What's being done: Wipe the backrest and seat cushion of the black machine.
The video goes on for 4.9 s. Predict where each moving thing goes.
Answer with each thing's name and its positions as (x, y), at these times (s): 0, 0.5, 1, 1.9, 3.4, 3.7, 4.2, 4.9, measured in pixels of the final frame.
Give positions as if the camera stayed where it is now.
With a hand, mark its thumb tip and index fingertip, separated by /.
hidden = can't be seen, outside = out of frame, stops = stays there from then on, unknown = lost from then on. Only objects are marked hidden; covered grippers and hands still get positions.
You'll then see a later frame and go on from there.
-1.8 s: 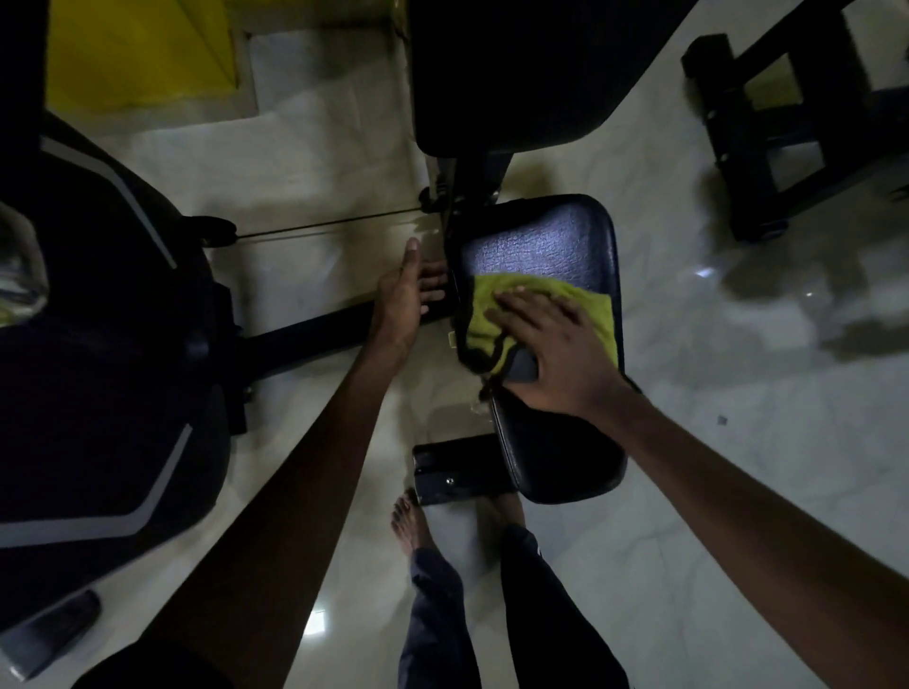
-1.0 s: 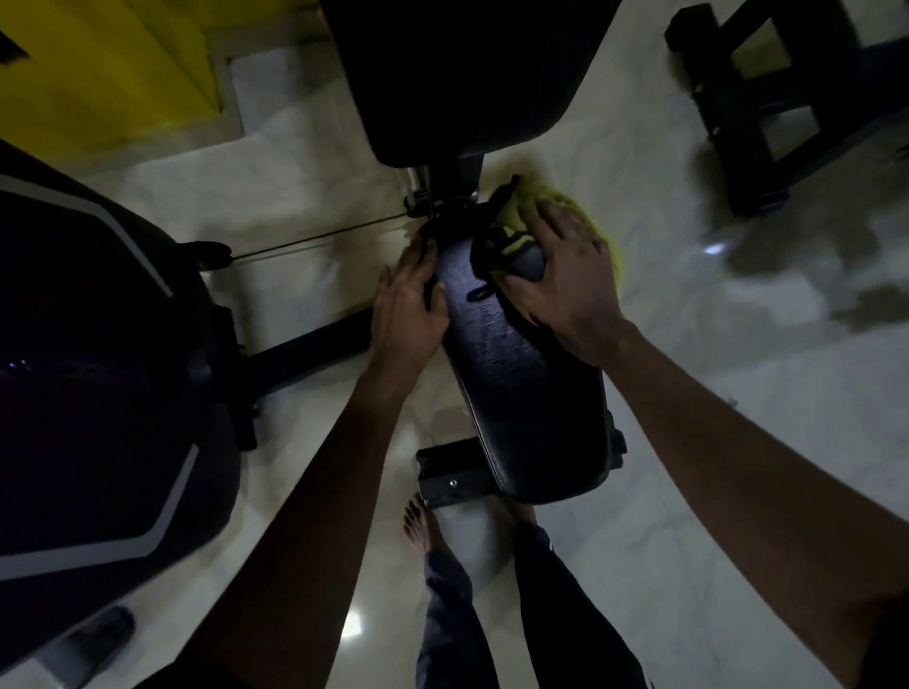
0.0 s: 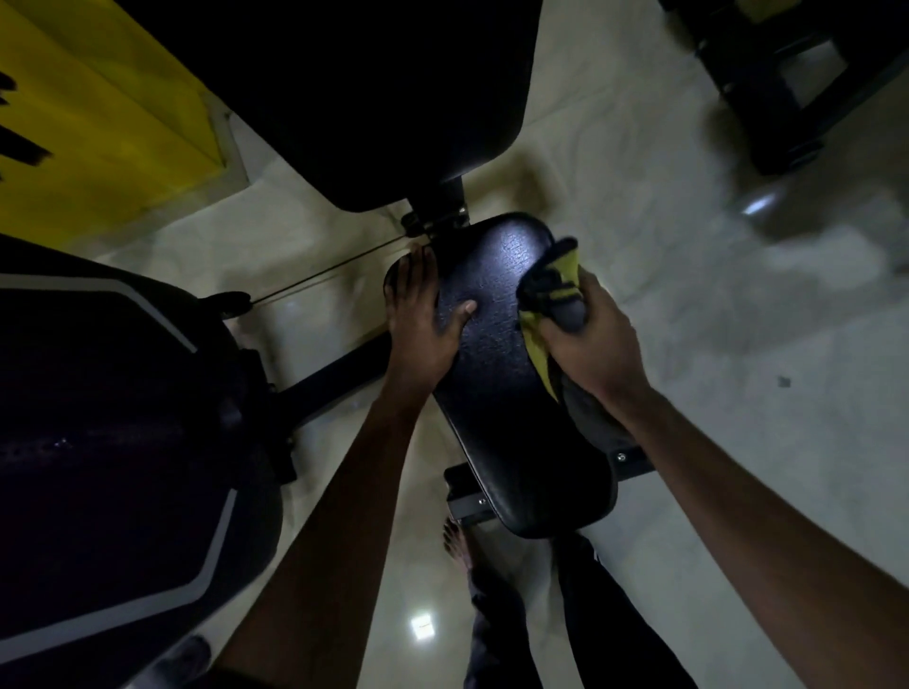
yellow and grey cleaning cloth: (560, 320) (582, 420) (548, 344) (524, 465) (542, 499) (589, 535) (605, 528) (540, 585)
left hand: (470, 297)/(425, 259) (470, 297)/(427, 257) (446, 317)/(411, 281) (385, 387)/(405, 334) (457, 432)/(448, 421) (478, 470)/(486, 470) (487, 472)/(487, 462) (483, 472)/(477, 465)
right hand: (529, 311)/(559, 265) (551, 426)/(579, 361) (528, 388)/(550, 316) (499, 520)/(471, 461) (510, 552)/(488, 498) (559, 578)/(542, 521) (602, 529)/(604, 503) (549, 563)/(552, 545)

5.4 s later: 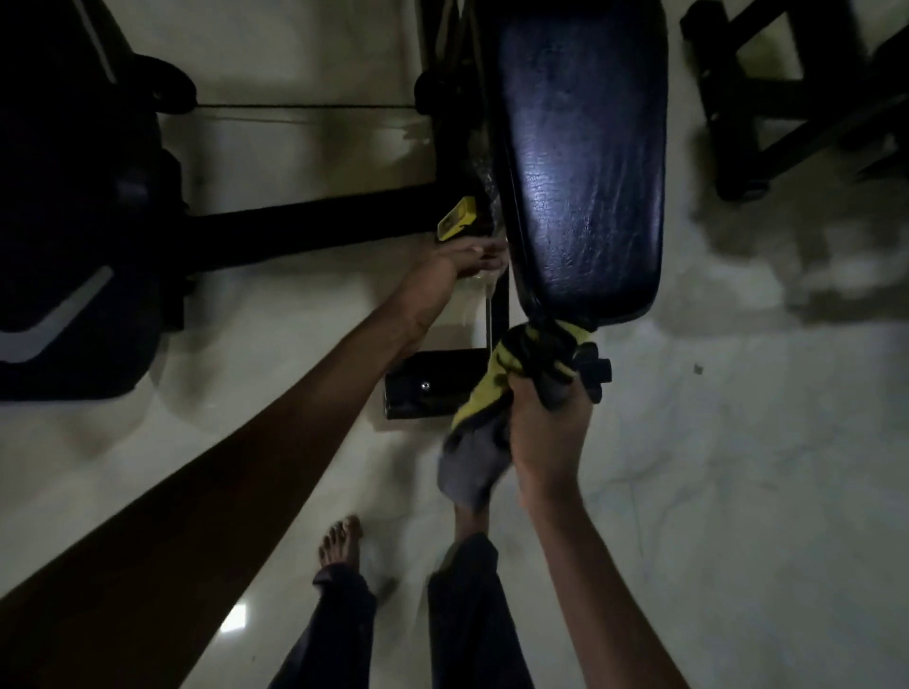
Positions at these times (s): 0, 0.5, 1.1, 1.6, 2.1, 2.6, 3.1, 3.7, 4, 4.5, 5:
yellow and grey cleaning cloth: (508, 391) (555, 212) (540, 180) (521, 125) (519, 96) (504, 74) (511, 54) outside (749, 51) (695, 132) (674, 81)
left hand: (475, 261)/(498, 252) (478, 310)/(494, 294) (538, 305)/(532, 302) (540, 269)/(513, 253) (546, 247)/(508, 201) (544, 229)/(500, 196) (541, 190)/(503, 159) (514, 134)/(489, 90) (621, 34)/outside (658, 31)/outside (658, 52)/outside
right hand: (514, 374)/(529, 344) (505, 251)/(510, 174) (502, 236)/(498, 205) (485, 199)/(489, 164) (487, 163)/(488, 142) (452, 110)/(466, 78) (452, 95)/(464, 54) outside (770, 3)/(760, 19) (707, 95)/(688, 102) (668, 56)/(682, 58)

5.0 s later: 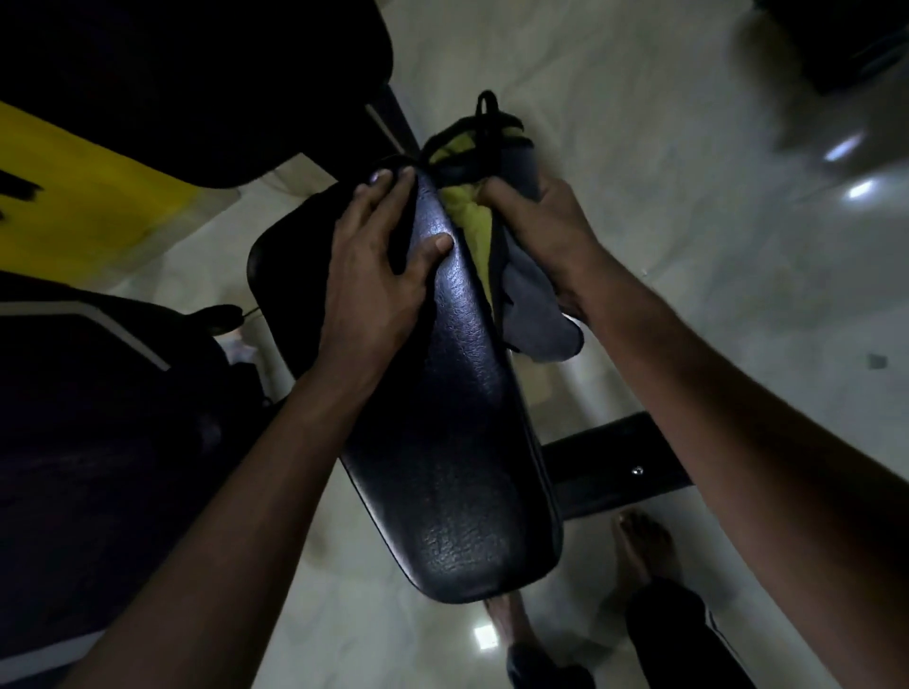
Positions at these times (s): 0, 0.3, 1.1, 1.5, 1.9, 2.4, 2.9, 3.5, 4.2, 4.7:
yellow and grey cleaning cloth: (497, 227) (533, 300) (550, 367) (569, 421) (567, 430) (587, 521) (567, 622) (469, 614) outside hidden
left hand: (443, 232)/(404, 168) (447, 233)/(407, 168) (454, 275)/(420, 210) (473, 310)/(431, 239) (468, 317)/(432, 252) (503, 420)/(481, 332) (488, 519)/(499, 480) (448, 543)/(460, 487) (380, 636)/(410, 553) unknown
right hand: (477, 201)/(485, 206) (507, 266)/(506, 264) (524, 322)/(522, 308) (535, 375)/(538, 369) (539, 387)/(540, 372) (578, 485)/(582, 474) (570, 579)/(576, 550) (483, 598)/(494, 559) outside unknown

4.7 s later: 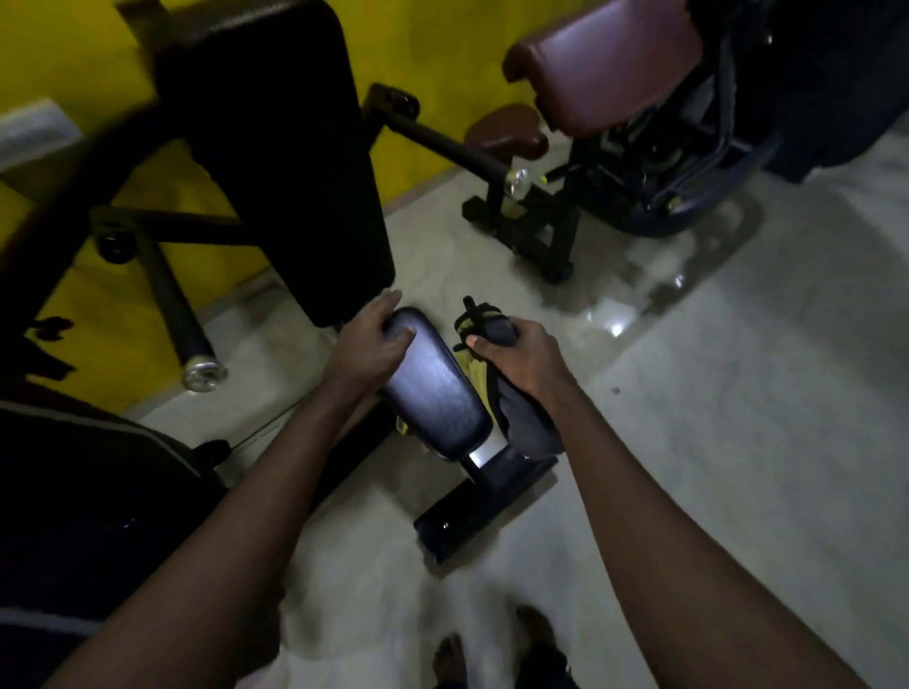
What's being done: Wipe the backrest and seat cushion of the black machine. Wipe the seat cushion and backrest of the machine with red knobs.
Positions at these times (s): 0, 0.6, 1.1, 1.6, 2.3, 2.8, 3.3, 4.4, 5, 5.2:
yellow and grey cleaning cloth: (500, 376) (310, 211) outside hidden hidden hidden hidden outside outside outside
left hand: (409, 329)/(395, 292) (32, 308)/outside unknown
right hand: (467, 338)/(483, 332) (192, 175)/(215, 144) unknown

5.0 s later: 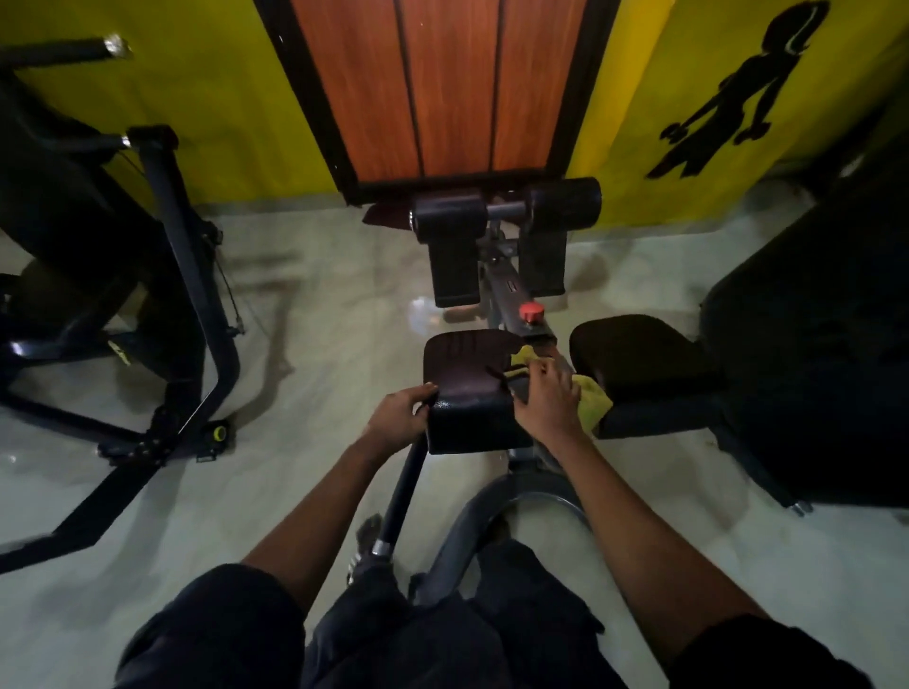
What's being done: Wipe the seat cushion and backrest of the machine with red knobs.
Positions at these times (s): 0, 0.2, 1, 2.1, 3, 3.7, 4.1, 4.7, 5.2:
yellow and grey cleaning cloth: (554, 386) (544, 396) (458, 423) (485, 445) (460, 466) (450, 456) (482, 433) (457, 416) (458, 403)
left hand: (421, 410)/(432, 389) (423, 408)/(431, 390) (417, 384)/(433, 384) (462, 416)/(482, 384) (471, 415)/(482, 384) (458, 395)/(465, 377) (438, 383)/(447, 373) (428, 365)/(440, 351) (427, 354)/(440, 342)
right hand: (513, 396)/(530, 364) (509, 408)/(524, 371) (427, 427)/(462, 401) (487, 436)/(509, 446) (478, 455)/(485, 448) (462, 442)/(483, 446) (462, 423)/(498, 411) (425, 427)/(442, 398) (432, 381)/(455, 377)

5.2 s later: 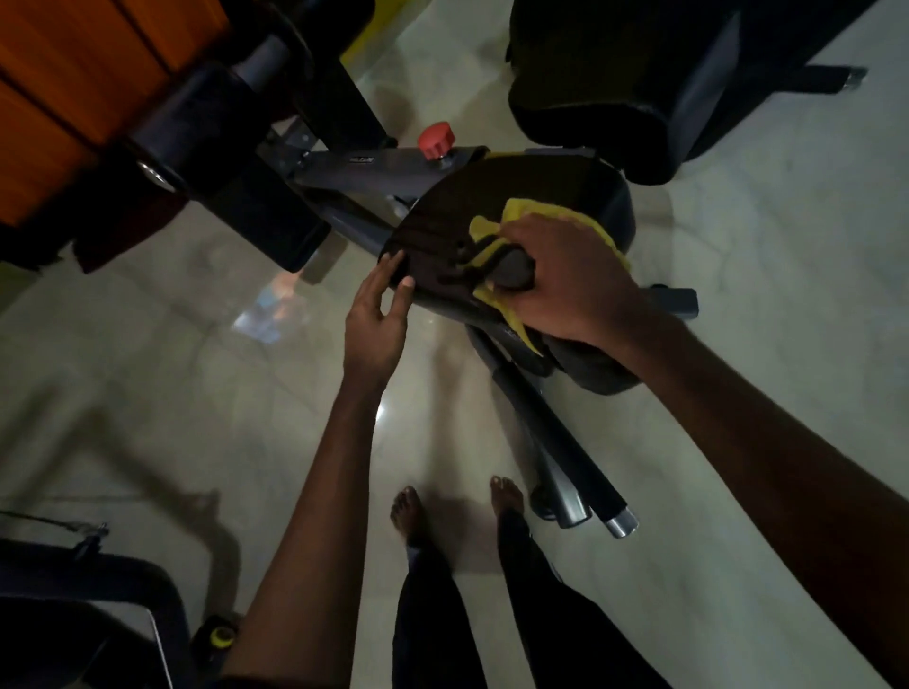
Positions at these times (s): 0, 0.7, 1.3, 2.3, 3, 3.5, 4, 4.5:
yellow and grey cleaning cloth: (547, 277) (503, 312) (492, 307) (432, 280) (485, 248) (476, 225) (432, 230) (447, 201)
left hand: (409, 280)/(403, 254) (355, 280)/(374, 264) (318, 268)/(373, 267) (297, 283)/(369, 279) (378, 281)/(380, 268) (383, 273)/(384, 265) (389, 279)/(383, 269) (394, 289)/(388, 264)
right hand: (484, 286)/(498, 256) (449, 359)/(443, 328) (448, 364)/(411, 310) (390, 303)/(386, 280) (438, 234)/(442, 219) (428, 232)/(426, 215) (373, 238)/(380, 220) (390, 217)/(401, 199)

